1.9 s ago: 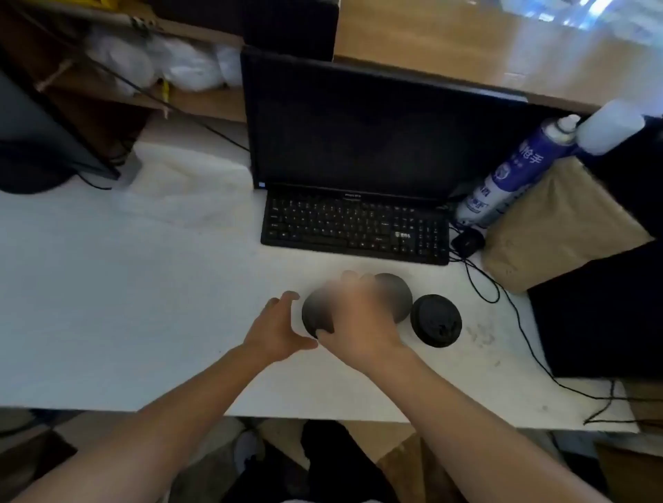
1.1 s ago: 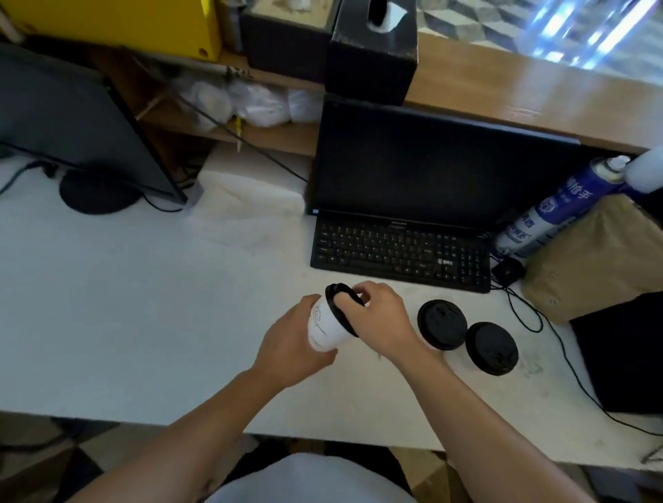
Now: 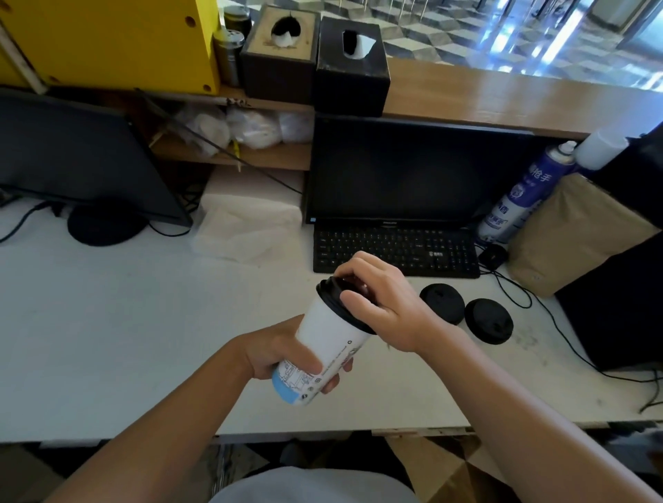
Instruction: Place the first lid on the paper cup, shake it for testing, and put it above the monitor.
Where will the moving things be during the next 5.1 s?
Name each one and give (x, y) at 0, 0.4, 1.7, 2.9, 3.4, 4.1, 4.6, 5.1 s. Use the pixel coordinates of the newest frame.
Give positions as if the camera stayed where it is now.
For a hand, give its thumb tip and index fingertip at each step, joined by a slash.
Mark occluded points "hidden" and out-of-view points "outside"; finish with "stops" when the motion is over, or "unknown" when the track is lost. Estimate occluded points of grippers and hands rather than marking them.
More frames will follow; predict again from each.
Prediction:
white paper cup with black lid: (324, 340) (340, 308) (351, 296) (313, 339) (323, 344) (333, 303) (339, 312) (334, 325)
left hand: (329, 369)/(359, 351) (358, 341)/(347, 289) (365, 329)/(349, 273) (328, 380)/(358, 323) (338, 370)/(365, 330) (338, 336)/(337, 275) (314, 294)/(330, 282) (308, 311)/(319, 308)
right hand: (342, 286)/(335, 285) (349, 268)/(340, 260) (355, 252)/(359, 261) (331, 324)/(314, 261) (331, 314)/(345, 286) (369, 275)/(340, 270) (365, 293)/(345, 289) (355, 308)/(340, 308)

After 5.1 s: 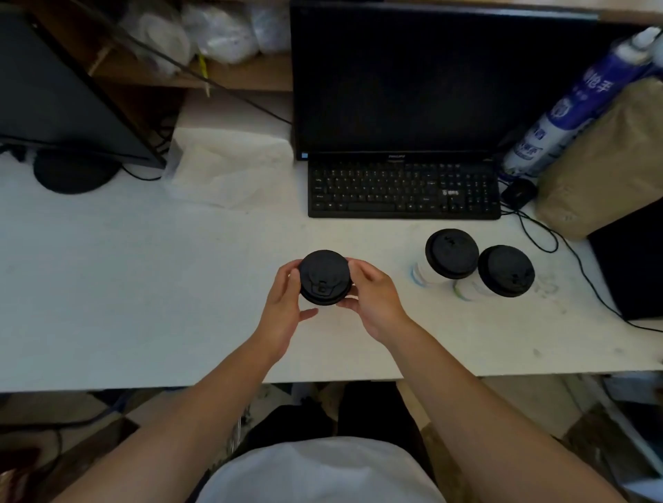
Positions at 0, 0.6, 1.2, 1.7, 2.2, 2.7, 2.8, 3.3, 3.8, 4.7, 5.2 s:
white paper cup with black lid: (324, 281) (309, 278) (307, 276) (302, 273) (316, 275) (309, 275) (313, 278) (310, 278) (309, 274) (307, 269) (308, 269)
left hand: (296, 265)/(309, 262) (333, 297)/(306, 260) (333, 294)/(314, 256) (328, 287)/(312, 264) (334, 296)/(314, 261) (289, 286)/(303, 263) (288, 277)/(306, 261) (279, 256)/(301, 262) (279, 262)/(296, 253) (277, 259)/(298, 250) (280, 260)/(293, 247)
right hand: (349, 262)/(333, 261) (310, 271)/(328, 247) (308, 295)/(314, 253) (293, 283)/(307, 248) (305, 273)/(321, 243) (317, 267)/(323, 242) (331, 257)/(331, 248) (337, 261)/(322, 263) (334, 268)/(321, 267) (335, 263)/(322, 263) (327, 262)/(317, 262)

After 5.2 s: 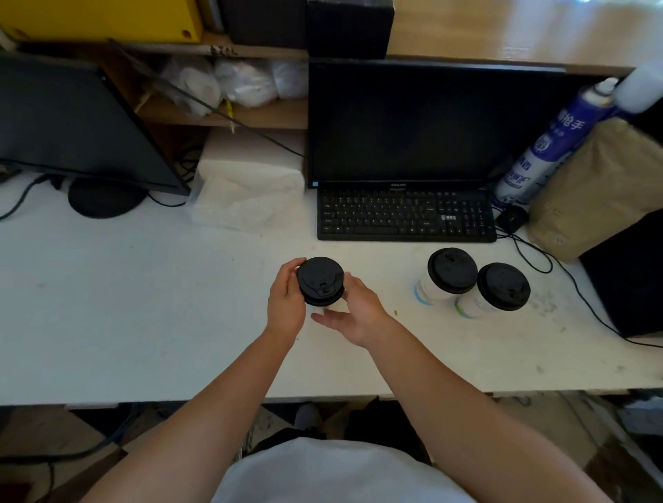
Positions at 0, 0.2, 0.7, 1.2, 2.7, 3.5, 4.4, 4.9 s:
white paper cup with black lid: (320, 283) (328, 288) (331, 290) (338, 292) (335, 304) (323, 318) (377, 260) (407, 222)
left hand: (294, 275)/(306, 263) (300, 283)/(309, 275) (305, 278)/(311, 280) (309, 275)/(319, 281) (309, 282)/(306, 292) (345, 327)/(328, 288) (373, 280)/(365, 235) (389, 275)/(380, 237)
right hand: (337, 276)/(328, 277) (344, 279)/(333, 280) (354, 278)/(340, 275) (362, 279)/(345, 279) (360, 287)/(343, 289) (356, 300)/(346, 308) (374, 272)/(400, 230) (390, 248)/(411, 193)

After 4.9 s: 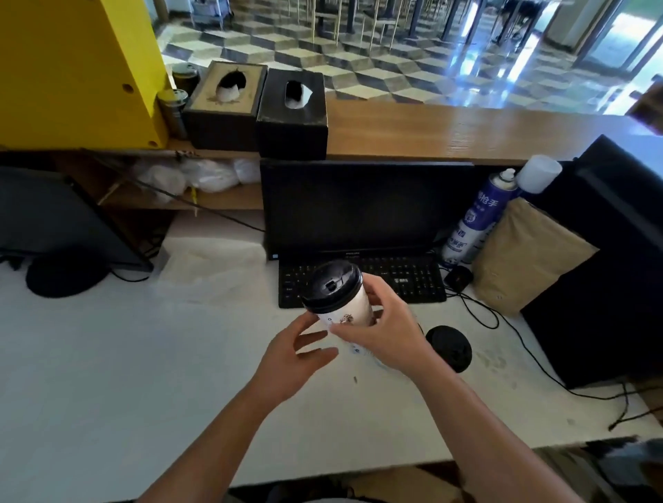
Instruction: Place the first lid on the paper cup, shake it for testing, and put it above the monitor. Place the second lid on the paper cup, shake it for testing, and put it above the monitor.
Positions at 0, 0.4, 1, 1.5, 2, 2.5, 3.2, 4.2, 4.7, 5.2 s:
white paper cup with black lid: (343, 304) (343, 265) (346, 222) (351, 229) (360, 246) (366, 273) (379, 175) (370, 107) stops
left hand: (334, 349)/(326, 313) (300, 412)/(268, 379) (310, 421)/(263, 384) (311, 419)/(263, 383) (315, 382)/(267, 356) (374, 298)/(360, 262) (394, 190)/(379, 159) (371, 127)/(372, 88) (378, 146)/(343, 107) (371, 282)/(352, 245)
right hand: (329, 328)/(344, 277) (349, 295)/(332, 237) (367, 245)/(313, 236) (374, 251)/(318, 242) (364, 285)/(361, 222) (357, 301)/(377, 252) (380, 185)/(392, 148) (368, 119)/(384, 93) (385, 137)/(399, 115) (397, 290)/(393, 271)

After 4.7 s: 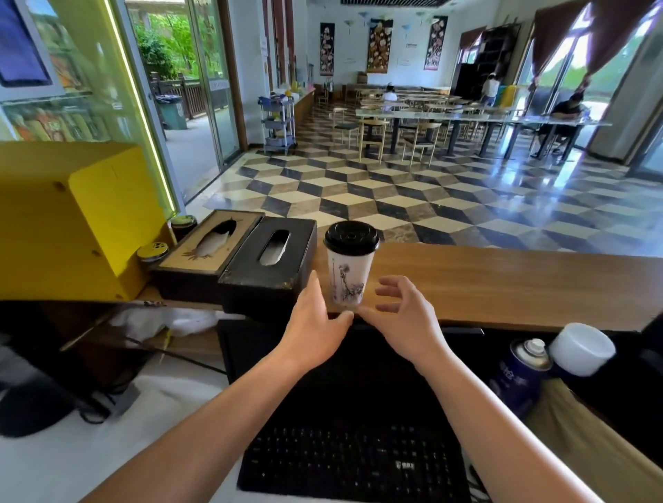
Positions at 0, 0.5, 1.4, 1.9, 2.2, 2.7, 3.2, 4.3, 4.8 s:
left hand: (351, 313)/(316, 265) outside/(317, 435) outside outside outside outside outside outside outside
right hand: (356, 307)/(378, 277) outside/(367, 490) outside outside outside outside outside outside outside

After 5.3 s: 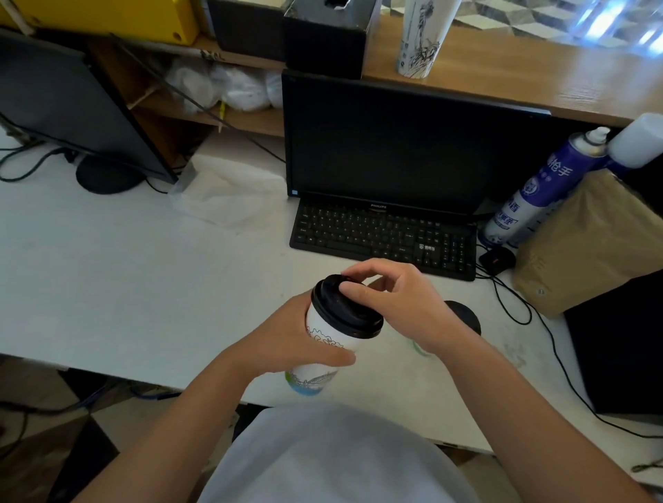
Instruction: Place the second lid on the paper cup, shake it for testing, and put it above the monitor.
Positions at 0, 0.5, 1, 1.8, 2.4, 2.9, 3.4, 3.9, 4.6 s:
white paper cup with black lid: (330, 333) (320, 298) (324, 298) (327, 340) (344, 303) (292, 331) (290, 333) (306, 314) (327, 277)
left hand: (356, 356)/(359, 301) (342, 327)/(330, 258) (345, 332)/(340, 260) (349, 351)/(370, 315) (362, 338)/(351, 276) unknown
right hand: (340, 283)/(338, 275) (356, 276)/(344, 255) (329, 311)/(332, 241) (329, 285)/(327, 278) (342, 256)/(358, 280) (343, 264)/(311, 256) (306, 285)/(298, 259) (329, 254)/(330, 258) (327, 256)/(344, 231)

